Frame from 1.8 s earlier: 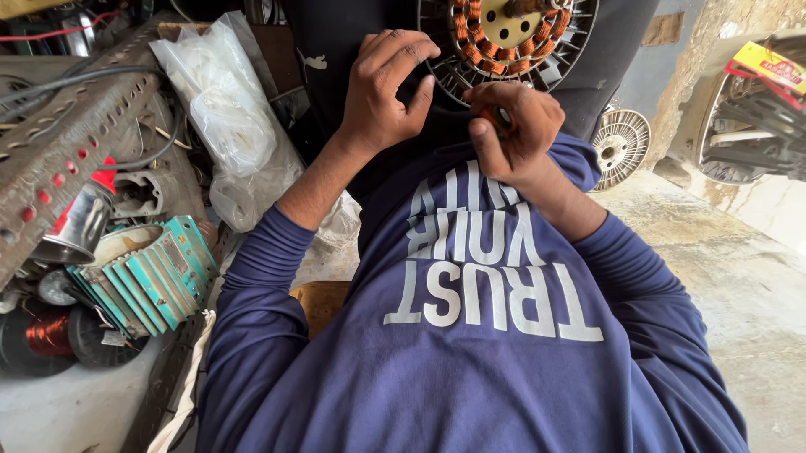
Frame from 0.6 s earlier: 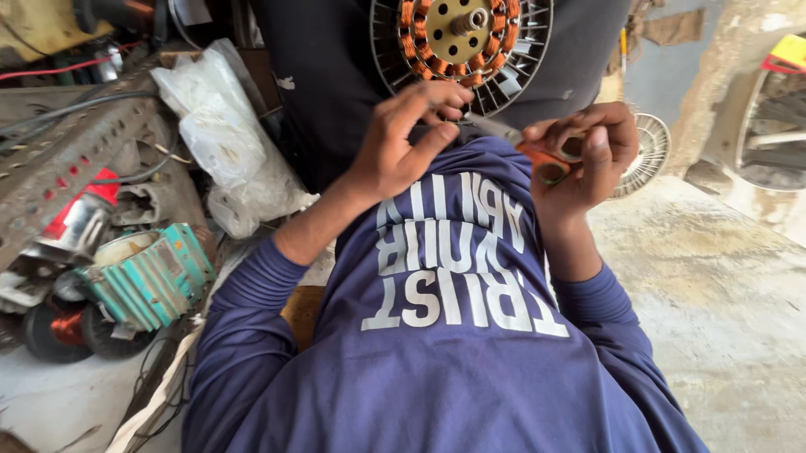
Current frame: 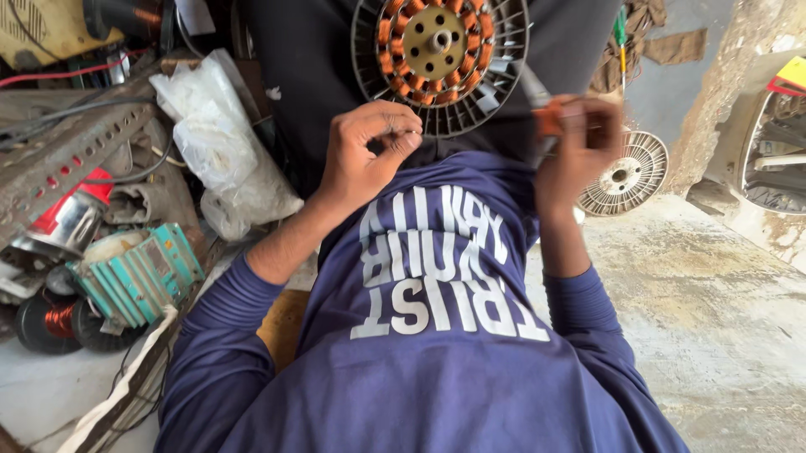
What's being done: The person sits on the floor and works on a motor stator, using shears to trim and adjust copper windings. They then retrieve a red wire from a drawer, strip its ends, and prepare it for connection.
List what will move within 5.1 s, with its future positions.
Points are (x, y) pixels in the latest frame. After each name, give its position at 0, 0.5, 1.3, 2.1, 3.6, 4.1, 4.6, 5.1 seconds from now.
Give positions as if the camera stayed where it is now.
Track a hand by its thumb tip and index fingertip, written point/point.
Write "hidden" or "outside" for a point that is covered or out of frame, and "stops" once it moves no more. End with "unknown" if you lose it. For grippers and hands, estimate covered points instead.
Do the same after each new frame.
orange-handled scissors: (547, 113) (487, 123) stops
left hand: (415, 134)/(414, 130) (462, 160)/(466, 148) (438, 81)/(438, 62) (427, 73)/(427, 58) (439, 65)/(440, 53) stops
right hand: (574, 95)/(573, 112) (443, 154)/(451, 135) (496, 71)/(506, 52) (474, 74)/(466, 38) (469, 55)/(464, 45) stops

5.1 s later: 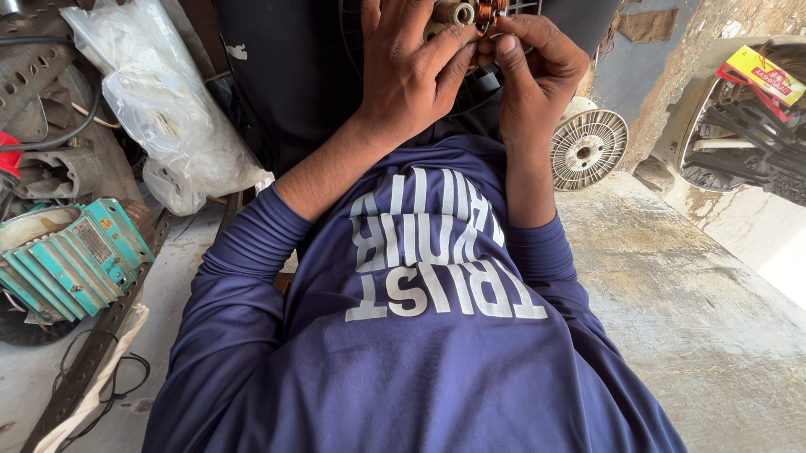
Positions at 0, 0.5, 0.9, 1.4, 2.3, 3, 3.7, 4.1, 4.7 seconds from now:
copper-wound motor stator: (447, 10) (451, 9) (457, 10) (457, 15) (452, 9) (457, 7) (459, 9) (454, 13) outside
left hand: (469, 44)/(468, 31) (468, 52)/(463, 25) (459, 60)/(460, 31) (455, 66)/(454, 54) (460, 58)/(464, 44) (479, 45)/(467, 38) (487, 73)/(474, 39) (476, 64)/(463, 64) (442, 66)/(448, 30)
right hand: (506, 38)/(501, 23) (487, 39)/(487, 28) (473, 52)/(487, 30) (512, 39)/(519, 27) (476, 57)/(500, 37) (484, 59)/(496, 60) (522, 32)/(521, 28) (487, 46)/(496, 38) (467, 86)/(441, 55)

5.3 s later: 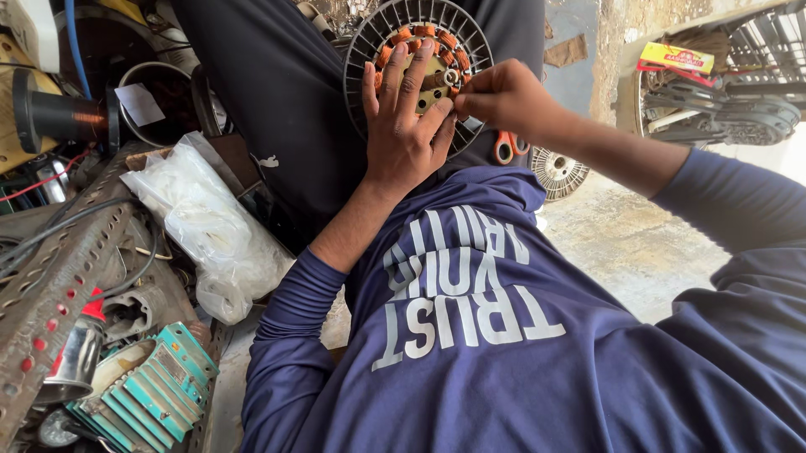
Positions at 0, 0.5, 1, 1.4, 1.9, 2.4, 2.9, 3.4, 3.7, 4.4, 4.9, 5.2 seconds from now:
left hand: (456, 112)/(444, 108) (453, 109)/(446, 104) (451, 110)/(445, 103) (450, 108)/(444, 102) (451, 112)/(445, 106) (451, 114)/(445, 111) (452, 115)/(446, 108) (455, 114)/(449, 107) (457, 114)/(451, 107) (466, 116)/(460, 107) (353, 97)/(348, 97) (385, 126)/(373, 126)
right hand: (458, 102)/(459, 110) (462, 112)/(463, 100) (465, 104)/(463, 107) (459, 110)/(466, 106) (461, 102)/(461, 119) (469, 102)/(468, 120) (486, 120)/(487, 102) (480, 120)/(482, 109) (484, 107)/(481, 117) (486, 101)/(486, 117) (524, 82)/(525, 91) (546, 81)/(547, 87)

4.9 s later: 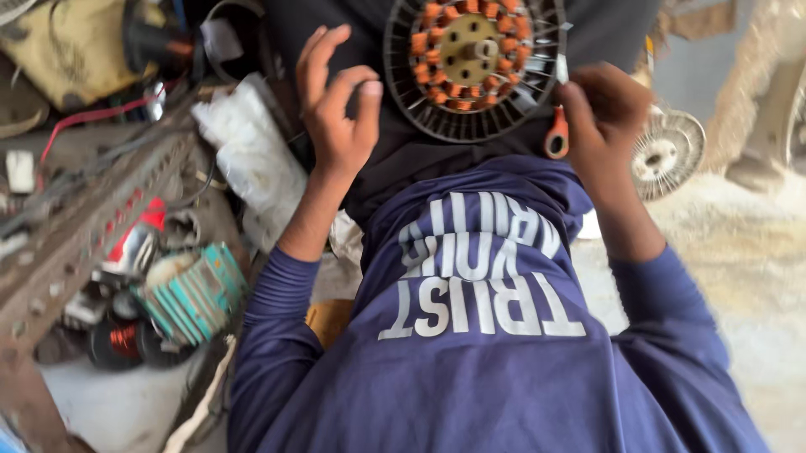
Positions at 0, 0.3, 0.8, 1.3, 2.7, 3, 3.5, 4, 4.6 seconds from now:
orange-handled scissors: (559, 123) (559, 123) (566, 119) (568, 117) (464, 155) (469, 146) (466, 133) (470, 134) (528, 118)
left hand: (373, 77)/(371, 76) (409, 110)/(398, 108) (409, 105)/(409, 112) (421, 109)/(408, 127) (420, 122)/(412, 131) (415, 116)/(406, 129) (416, 117)/(408, 126) (421, 120)/(416, 110) (454, 141)/(449, 145)
right hand: (564, 80)/(564, 90) (593, 82)/(594, 88) (564, 133)/(584, 116) (568, 132)/(586, 116) (469, 180)/(456, 167) (465, 169)/(455, 159) (464, 160)/(449, 151) (454, 148)/(463, 162) (515, 134)/(527, 122)

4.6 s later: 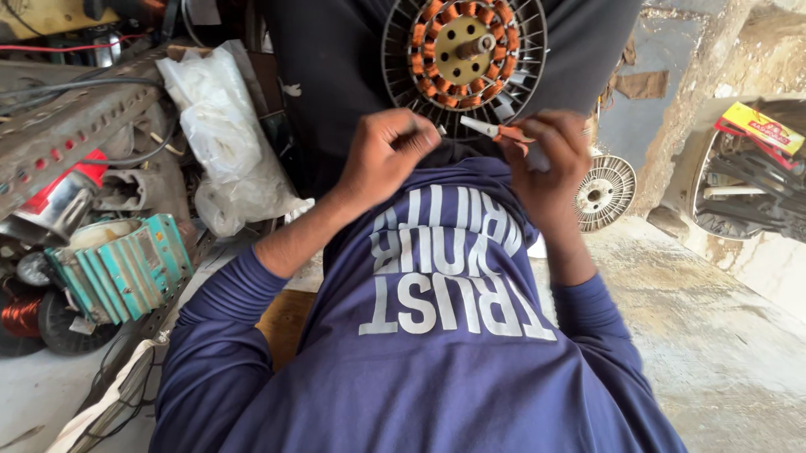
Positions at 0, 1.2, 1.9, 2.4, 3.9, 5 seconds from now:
left hand: (440, 135)/(434, 139) (500, 139)/(470, 148) (467, 69)/(465, 67) (491, 80)/(484, 79) (495, 74)/(488, 65) (488, 78)/(485, 68)
right hand: (498, 139)/(512, 127) (495, 150)/(499, 135) (548, 104)/(551, 101) (528, 80)/(529, 75) (520, 67)/(522, 64) (517, 71)/(519, 64)

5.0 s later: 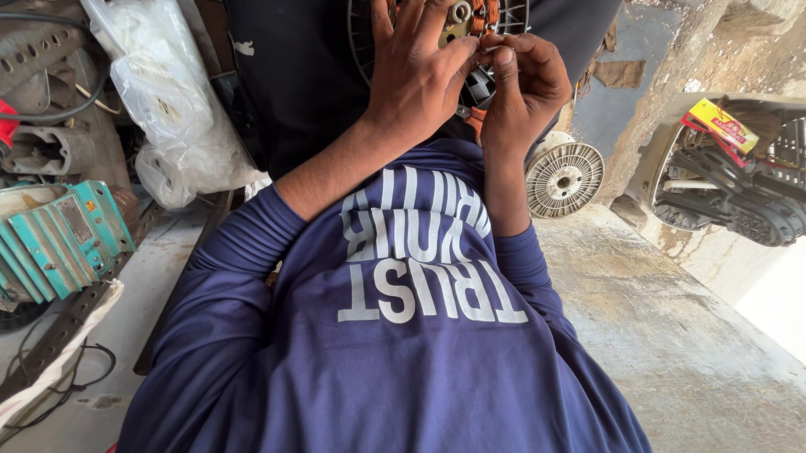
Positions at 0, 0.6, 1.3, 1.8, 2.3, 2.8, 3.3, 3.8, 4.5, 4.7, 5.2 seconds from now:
orange-handled scissors: (472, 117) (472, 117) (472, 117) (472, 117) (472, 117) (472, 117) (472, 117) (480, 120) (492, 125) (474, 132) (450, 89)
left hand: (471, 56)/(470, 43) (466, 57)/(465, 45) (459, 62)/(453, 41) (461, 62)/(451, 56) (461, 64)/(451, 58) (465, 67)/(465, 48) (460, 65)/(451, 59) (456, 69)/(456, 37) (381, 66)/(374, 61) (375, 63)/(371, 56) (358, 55)/(358, 47)
right hand: (503, 51)/(507, 43) (489, 56)/(492, 45) (476, 55)/(481, 50) (472, 58)/(476, 50) (485, 54)/(486, 46) (480, 52)/(483, 48) (481, 61)/(488, 59) (459, 66)/(469, 57) (495, 132)/(502, 103) (480, 134)/(488, 125) (434, 104)/(424, 95)

